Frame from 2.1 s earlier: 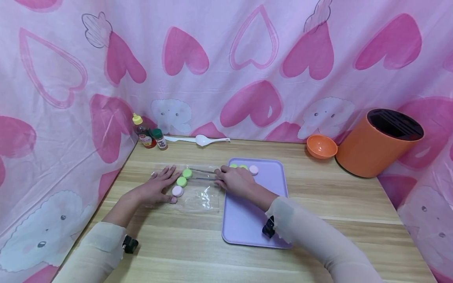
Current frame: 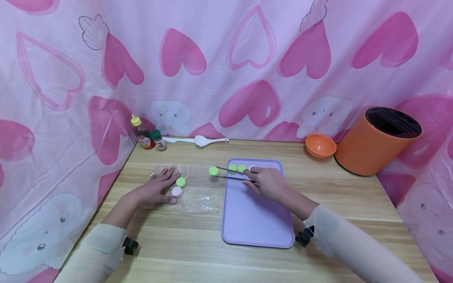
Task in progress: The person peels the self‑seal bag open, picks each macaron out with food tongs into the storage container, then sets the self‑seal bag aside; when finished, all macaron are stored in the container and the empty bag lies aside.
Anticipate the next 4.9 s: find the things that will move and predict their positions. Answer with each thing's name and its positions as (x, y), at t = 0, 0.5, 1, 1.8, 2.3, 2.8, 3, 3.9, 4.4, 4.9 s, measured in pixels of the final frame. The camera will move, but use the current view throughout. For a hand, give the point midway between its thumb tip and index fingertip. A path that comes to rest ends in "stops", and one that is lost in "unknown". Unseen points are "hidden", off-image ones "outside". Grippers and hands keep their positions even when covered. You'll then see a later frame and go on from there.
metal food tongs: (239, 176) (254, 179) (258, 182) (258, 182) (251, 180) (234, 180) (229, 181) (209, 182) stops
green macaron: (214, 171) (228, 175) (231, 177) stops
right hand: (244, 180) (259, 184) (263, 186) (263, 186) (256, 184) (239, 184) (234, 186) (214, 186) stops

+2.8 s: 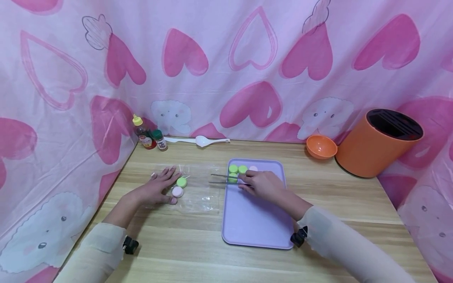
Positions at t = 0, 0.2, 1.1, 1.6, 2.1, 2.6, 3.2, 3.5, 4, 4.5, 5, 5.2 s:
metal food tongs: (235, 180) (230, 182) (210, 182) (207, 183) (208, 183) (208, 182) (213, 181) (221, 180) (238, 177) (253, 177) (267, 180) (269, 182)
green macaron: (181, 182) (181, 182) (181, 182) (181, 182) (182, 182) (183, 181) (187, 179) (195, 177) (212, 172) (227, 170) (240, 174) (242, 176)
right hand: (240, 185) (235, 186) (215, 186) (212, 186) (212, 185) (212, 186) (216, 184) (224, 183) (242, 181) (258, 181) (272, 185) (275, 187)

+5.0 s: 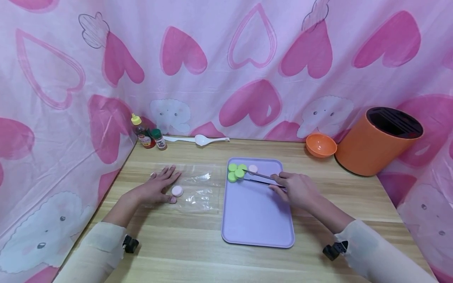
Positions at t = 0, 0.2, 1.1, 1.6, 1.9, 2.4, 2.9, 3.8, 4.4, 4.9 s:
metal food tongs: (266, 179) (269, 181) (269, 184) (263, 184) (250, 183) (235, 186) (223, 189) (212, 187) (204, 189) (209, 186)
right hand: (272, 184) (275, 186) (273, 190) (267, 188) (255, 187) (240, 191) (228, 194) (217, 191) (210, 193) (214, 190)

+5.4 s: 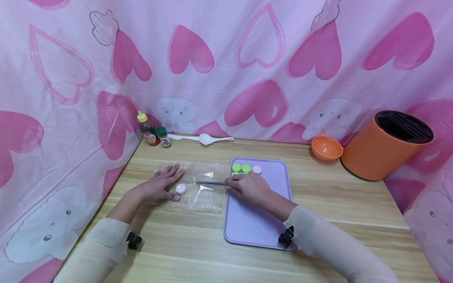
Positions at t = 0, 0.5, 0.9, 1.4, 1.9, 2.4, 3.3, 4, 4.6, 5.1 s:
metal food tongs: (222, 183) (231, 182) (241, 181) (229, 183) (213, 187) (209, 188) (215, 186) (242, 180) (268, 178) (281, 183)
pink macaron: (180, 189) (180, 189) (180, 189) (180, 189) (180, 189) (180, 189) (187, 186) (214, 176) (240, 172) (253, 175)
right hand: (227, 188) (236, 186) (247, 186) (236, 186) (219, 190) (215, 191) (219, 189) (247, 184) (275, 183) (288, 188)

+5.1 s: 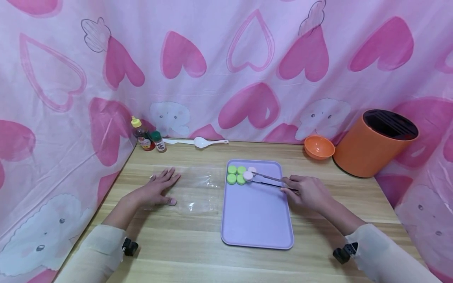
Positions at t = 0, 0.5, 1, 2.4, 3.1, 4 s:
metal food tongs: (275, 183) (278, 185) (279, 186) (292, 186) (308, 186) hidden
right hand: (282, 187) (285, 190) (285, 193) (299, 193) (314, 195) unknown

